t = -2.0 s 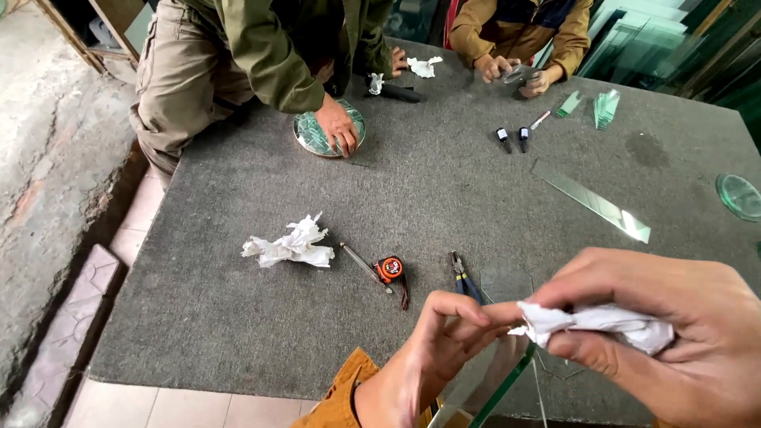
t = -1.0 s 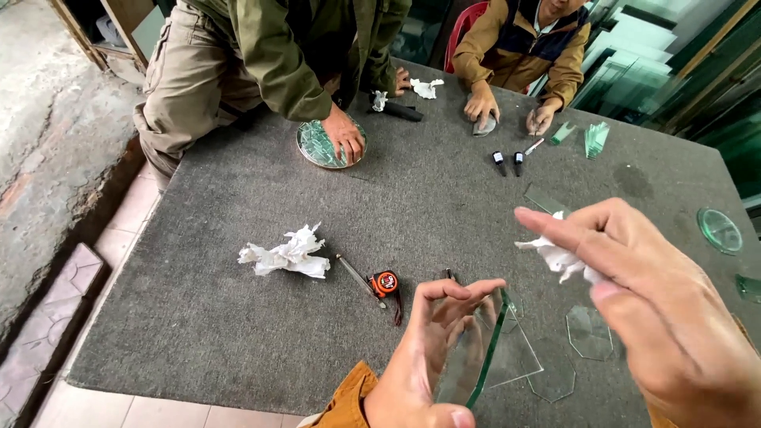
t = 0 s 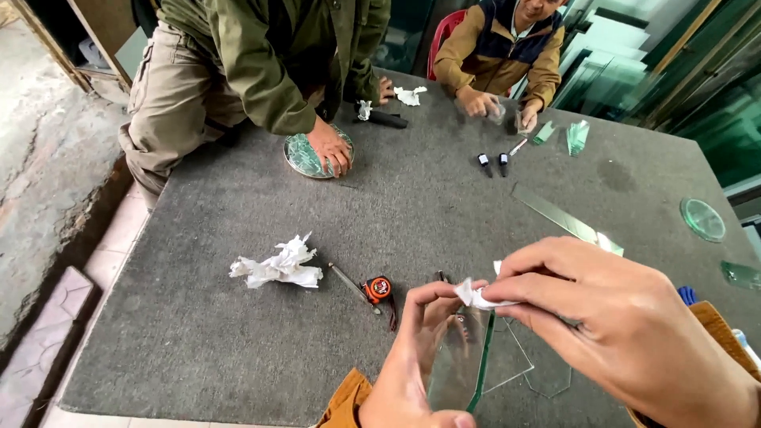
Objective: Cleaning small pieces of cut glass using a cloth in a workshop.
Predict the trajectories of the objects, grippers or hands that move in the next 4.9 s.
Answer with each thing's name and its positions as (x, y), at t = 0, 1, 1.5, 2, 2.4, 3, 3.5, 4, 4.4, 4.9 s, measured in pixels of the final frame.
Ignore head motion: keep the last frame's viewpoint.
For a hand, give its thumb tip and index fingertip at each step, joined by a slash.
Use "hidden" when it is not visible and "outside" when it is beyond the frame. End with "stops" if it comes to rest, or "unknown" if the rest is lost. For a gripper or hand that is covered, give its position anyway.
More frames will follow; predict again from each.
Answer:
clear octagonal glass piece with attached side panels: (473, 363) (460, 352) (451, 337) (444, 346) (450, 348) (464, 363) (453, 365) (454, 376) (447, 386) (450, 386)
crumpled white wiping tissue: (487, 296) (469, 323) (550, 285) (571, 282) (520, 304) (503, 325) (477, 346) (464, 345) (447, 351) (455, 370)
left hand: (472, 415)/(461, 295) (475, 387)/(452, 287) (449, 383)/(430, 277) (443, 411)/(428, 285) (446, 402)/(461, 283) (456, 411)/(477, 300) (457, 406)/(480, 304) (463, 409)/(496, 319) (463, 415)/(497, 334) (466, 416)/(499, 337)
right hand: (512, 310)/(488, 300) (486, 365)/(467, 343) (559, 295)/(544, 275) (611, 298)/(541, 272) (501, 322)/(489, 294) (484, 331)/(477, 329) (475, 348)/(480, 358) (468, 358)/(478, 369) (461, 383)/(470, 388) (463, 390)/(473, 393)

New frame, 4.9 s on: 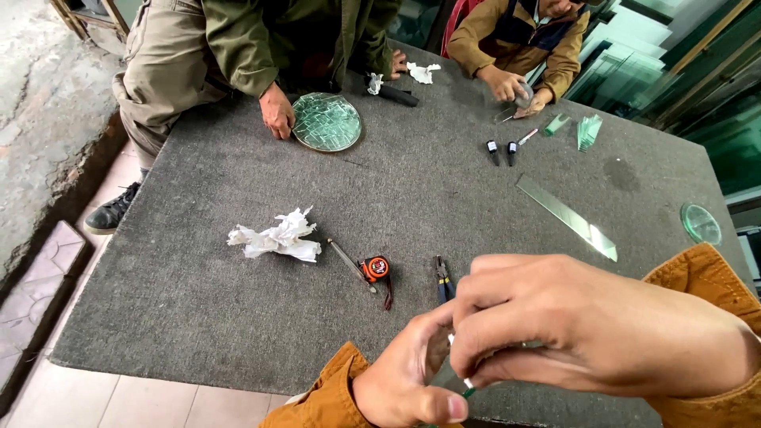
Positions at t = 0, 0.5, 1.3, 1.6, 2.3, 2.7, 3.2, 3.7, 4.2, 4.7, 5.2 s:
clear octagonal glass piece with attached side panels: (449, 371) (474, 348) (470, 350) (465, 337) (433, 314) (435, 327) (427, 342) (412, 330) (415, 322) (409, 324) (416, 324)
crumpled white wiping tissue: (459, 357) (554, 273) (537, 301) (526, 295) (602, 321) (603, 307) (588, 301) (424, 349) (415, 363) (453, 383) (426, 397)
left hand: (466, 402)/(502, 326) (444, 407)/(494, 292) outside/(488, 290) (483, 411)/(482, 275) (430, 376)/(440, 248) (400, 398)/(437, 254) (369, 417)/(439, 258) (372, 396)/(410, 241) (381, 418)/(401, 239) (376, 418)/(377, 230) outside/(391, 240)
right hand: (466, 377)/(475, 381) (556, 277)/(538, 271) (502, 310)/(498, 308) (486, 309)/(488, 304) (582, 309)/(551, 295) (599, 303)/(597, 272) (624, 287)/(563, 281) (449, 369)/(404, 376) (436, 376)/(402, 363) (457, 397)/(448, 377) (432, 408)/(398, 396)

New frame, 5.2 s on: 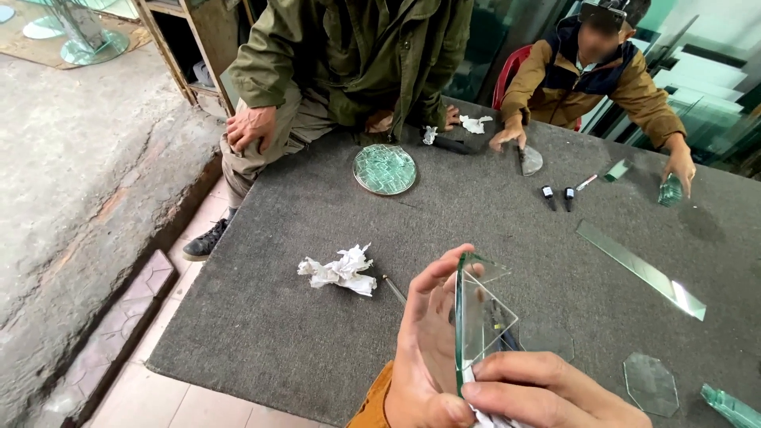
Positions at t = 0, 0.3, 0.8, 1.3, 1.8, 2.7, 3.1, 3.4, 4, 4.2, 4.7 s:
clear octagonal glass piece with attached side panels: (482, 327) (478, 341) (495, 363) (501, 361) (506, 363) (509, 368) (513, 368) (510, 363) (522, 355) (520, 362) (512, 370)
crumpled white wiping tissue: (487, 407) (606, 389) (549, 383) (569, 368) (589, 326) (569, 365) (570, 342) (566, 357) (615, 277) (576, 309) (554, 365)
left hand: (462, 403)/(458, 262) (459, 413)/(462, 274) outside/(504, 295) (520, 427)/(513, 297) outside/(512, 297) outside/(520, 300) outside/(524, 298) (526, 426)/(523, 298) (512, 413)/(517, 296) (529, 424)/(528, 300) (532, 424)/(528, 299)
right hand: (493, 417)/(461, 404) (583, 410)/(605, 366) (559, 344)/(523, 379) (549, 349)/(536, 343) (560, 313)/(552, 304) (548, 348)/(539, 356) (551, 331)/(550, 336) (547, 353)/(536, 350) (579, 277)/(580, 257) (559, 316)/(552, 300) (564, 358)/(537, 356)

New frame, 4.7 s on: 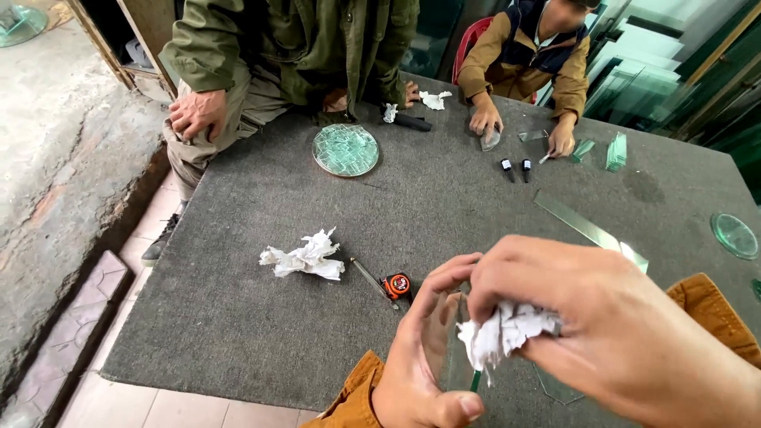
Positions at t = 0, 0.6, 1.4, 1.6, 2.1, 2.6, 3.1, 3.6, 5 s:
clear octagonal glass piece with attached side panels: (461, 342) (475, 331) (468, 336) (465, 325) (463, 327) (442, 330) (432, 333) (422, 329) (430, 301)
crumpled white wiping tissue: (504, 333) (582, 290) (513, 316) (546, 300) (511, 304) (561, 217) (590, 251) (538, 283) (567, 347)
left hand: (477, 395)/(478, 271) (446, 381)/(461, 259) (470, 374)/(470, 254) (479, 383)/(470, 251) (491, 389)/(473, 253) (384, 343)/(451, 240) (343, 287)/(452, 234) (342, 285)/(436, 251) (371, 242)/(458, 223)
right hand: (514, 324)/(488, 325) (549, 286)/(549, 269) (495, 304)/(481, 298) (516, 292)/(513, 284) (495, 301)/(492, 303) (529, 223)/(545, 180) (579, 235)/(586, 223) (527, 274)/(512, 268) (558, 342)/(534, 336)

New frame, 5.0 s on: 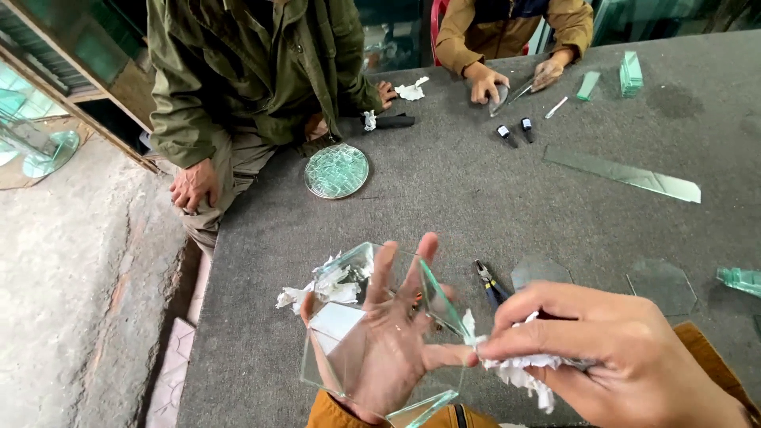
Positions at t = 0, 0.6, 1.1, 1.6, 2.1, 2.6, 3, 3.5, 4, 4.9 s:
clear octagonal glass piece with attached side panels: (383, 335) (380, 331) (394, 348) (440, 303) (412, 302) (425, 345) (433, 369) (408, 347) (392, 346) (379, 353)
crumpled white wiping tissue: (523, 359) (555, 305) (499, 290) (552, 256) (535, 343) (502, 346) (497, 320) (479, 300) (371, 331) (400, 357)
left hand: (314, 290)/(394, 247) (310, 291)/(369, 247) (336, 299)/(392, 268) (361, 268)/(442, 218) (331, 312)/(387, 212) (360, 311)/(382, 264) (330, 334)/(435, 292) (337, 313)/(404, 253) (325, 362)/(381, 258) (333, 418)/(374, 270)
right hand: (518, 352)/(482, 355) (573, 267)/(549, 281) (483, 287)/(468, 275) (539, 251)/(534, 236) (557, 290)/(499, 315) (465, 301)/(463, 335) (442, 305)/(461, 342) (468, 292)/(466, 250) (376, 316)/(378, 315) (393, 335)/(403, 324)

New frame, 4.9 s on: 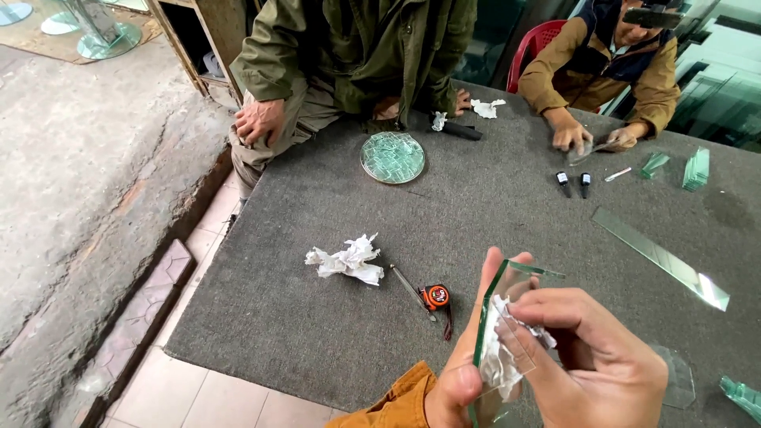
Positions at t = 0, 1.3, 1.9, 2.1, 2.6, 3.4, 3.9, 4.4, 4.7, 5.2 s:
clear octagonal glass piece with attached side panels: (509, 333) (478, 270) (499, 291) (492, 283) (509, 286) (531, 284) (524, 289) (527, 291) (526, 292) (539, 300)
crumpled white wiping tissue: (507, 345) (567, 305) (510, 271) (517, 276) (529, 271) (522, 313) (587, 276) (541, 273) (535, 276) (549, 280)
left hand: (472, 374)/(500, 257) (399, 226)/(475, 170) (436, 247)/(506, 181) (422, 238)/(505, 181) (439, 249)/(517, 210) (468, 244)/(531, 185) (461, 241)/(529, 190) (464, 245)/(533, 189) (457, 248)/(531, 190) (475, 251)/(540, 193)
right hand: (505, 322)/(519, 316) (583, 270)/(604, 240) (493, 256)/(501, 244) (483, 266)/(487, 239) (510, 248)/(510, 241) (492, 296)/(504, 298) (540, 264)/(559, 262) (530, 272)/(539, 278) (521, 278)/(541, 250) (529, 269)/(549, 266)

